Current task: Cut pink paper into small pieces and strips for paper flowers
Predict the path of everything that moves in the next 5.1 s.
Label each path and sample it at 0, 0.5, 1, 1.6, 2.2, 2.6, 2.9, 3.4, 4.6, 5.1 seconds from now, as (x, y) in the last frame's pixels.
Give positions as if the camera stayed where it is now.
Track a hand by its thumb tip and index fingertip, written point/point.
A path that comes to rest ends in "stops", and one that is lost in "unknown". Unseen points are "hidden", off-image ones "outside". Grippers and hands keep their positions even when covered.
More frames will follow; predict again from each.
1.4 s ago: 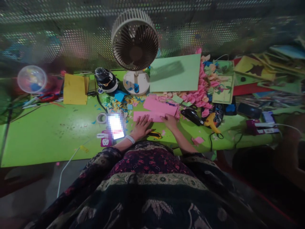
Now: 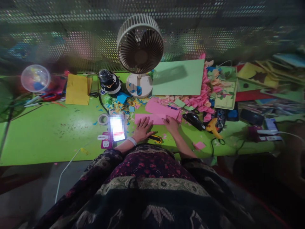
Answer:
black and yellow utility knife: (154, 138) (154, 138) (154, 138) (154, 138) (154, 138) (154, 138) (154, 138) (154, 138) (168, 136) (179, 129)
left hand: (153, 132)/(152, 121) (153, 132)/(152, 121) (153, 134)/(152, 121) (147, 133)/(144, 120) (143, 134)/(138, 120) (143, 134)/(138, 120) (143, 130)/(139, 121) (153, 123)/(148, 129) (145, 122)/(146, 114) (153, 129)/(154, 120)
right hand: (162, 118)/(165, 122) (162, 118)/(165, 122) (159, 123)/(159, 117) (155, 132)/(158, 121) (147, 123)/(150, 124) (159, 125)/(165, 129) (165, 126)/(170, 129) (165, 126)/(170, 129) (170, 137)/(169, 133) (179, 129)/(181, 130)

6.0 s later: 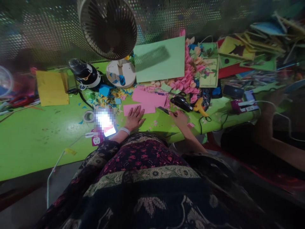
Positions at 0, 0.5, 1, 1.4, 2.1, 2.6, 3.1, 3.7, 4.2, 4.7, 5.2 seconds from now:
pink paper sheet (folds into a strip): (140, 109) (139, 109) (139, 108) (139, 109) (141, 114) (141, 119) (143, 121) (142, 118) (138, 113) stops
black and yellow utility knife: (168, 112) (165, 111) (161, 111) (164, 110) (164, 111) (164, 113) (165, 115) (163, 114) (161, 116) (161, 116) (161, 119)
left hand: (143, 119)/(144, 110) (144, 119)/(144, 110) (144, 119)/(144, 110) (144, 119)/(144, 111) (150, 107)/(149, 104) (149, 111)/(148, 106) (147, 120)/(145, 114) (148, 113)/(147, 112) (144, 125)/(145, 114) stops
right hand: (169, 112)/(173, 115) (166, 109)/(169, 113) (161, 111)/(164, 111) (163, 110)/(167, 111) (166, 111)/(169, 113) (167, 112)/(170, 115) (166, 114)/(169, 116) (162, 114)/(166, 113) (160, 117)/(163, 114) (160, 119)/(162, 115) (159, 120)/(162, 118)

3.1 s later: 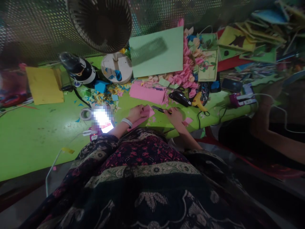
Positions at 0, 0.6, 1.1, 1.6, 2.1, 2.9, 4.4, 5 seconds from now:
pink paper sheet (folds into a strip): (142, 118) (141, 114) (137, 109) (137, 109) (137, 109) (137, 109) (140, 108) (142, 106)
black and yellow utility knife: (163, 111) (161, 110) (160, 112) (160, 112) (160, 115) (156, 115) (152, 114) (153, 112)
left hand: (146, 116)/(143, 111) (147, 110)/(146, 108) (143, 121)/(144, 110) (143, 122)/(144, 111) (143, 122)/(144, 111) (143, 122)/(144, 111) (144, 123)/(141, 110) (141, 120)/(138, 108)
right hand: (164, 110)/(168, 112) (161, 110)/(165, 108) (159, 113)/(162, 109) (159, 114)/(161, 111) (158, 116)/(160, 113) (154, 118)/(156, 115) (152, 117)/(153, 114) (155, 115)/(156, 112)

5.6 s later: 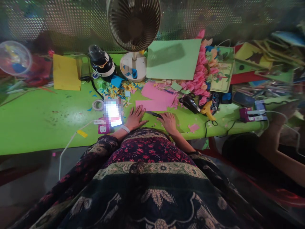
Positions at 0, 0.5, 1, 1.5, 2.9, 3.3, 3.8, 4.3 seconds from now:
pink paper sheet (folds into a strip): (151, 105) (151, 105) (151, 105) (151, 106) (151, 106) (151, 106) (151, 109) (148, 113)
black and yellow utility knife: (157, 114) (159, 114) (157, 114) (154, 114) (145, 122) (149, 121) stops
right hand: (158, 117)/(159, 115) (159, 117)/(160, 114) (156, 115)/(158, 113) (154, 117)/(156, 114) (145, 124)/(146, 120) (157, 109)/(159, 102) (159, 108)/(162, 101) (159, 107)/(161, 100)

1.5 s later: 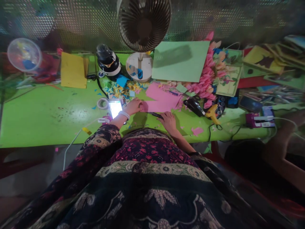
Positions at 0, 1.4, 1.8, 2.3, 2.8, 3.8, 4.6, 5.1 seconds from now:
pink paper sheet (folds into a strip): (154, 106) (154, 106) (154, 107) (154, 110) (151, 113) (162, 100) (159, 103) (159, 104)
stack of pink paper strips: (163, 95) (163, 95) (163, 95) (163, 95) (163, 95) (163, 98) (160, 101) (159, 102)
black and yellow utility knife: (157, 115) (148, 122) (152, 122) stops
left hand: (141, 109)/(142, 105) (141, 107)/(141, 105) (143, 111)/(145, 106) (145, 111)/(146, 102) (142, 114)/(144, 109) (154, 97)/(150, 83) (149, 100)/(148, 99) (149, 100)/(147, 90)
right hand: (157, 117)/(159, 115) (147, 125)/(149, 121) (161, 110)/(163, 103) (163, 109)/(166, 102) (163, 109)/(165, 101) (165, 102)/(169, 91) (169, 102)/(172, 100) (168, 103)/(169, 102)

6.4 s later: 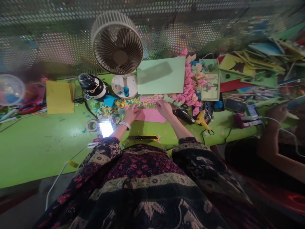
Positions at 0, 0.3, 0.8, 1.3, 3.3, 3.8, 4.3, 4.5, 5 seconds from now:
large pink paper sheet: hidden hidden hidden hidden (148, 98) (152, 100) (160, 105) (156, 112) (142, 129)
left hand: (139, 111)/(138, 104) (139, 109)/(140, 104) (143, 103)/(143, 98) (145, 98)/(142, 98) (145, 91)/(145, 93) unknown
right hand: (157, 104)/(155, 103) (157, 101)/(153, 96) (152, 99)/(148, 88) (154, 94)/(151, 92) (153, 95)/(153, 98) (157, 103)/(154, 105) (158, 114)/(157, 114) (155, 125)/(153, 126) (162, 113)/(160, 110)

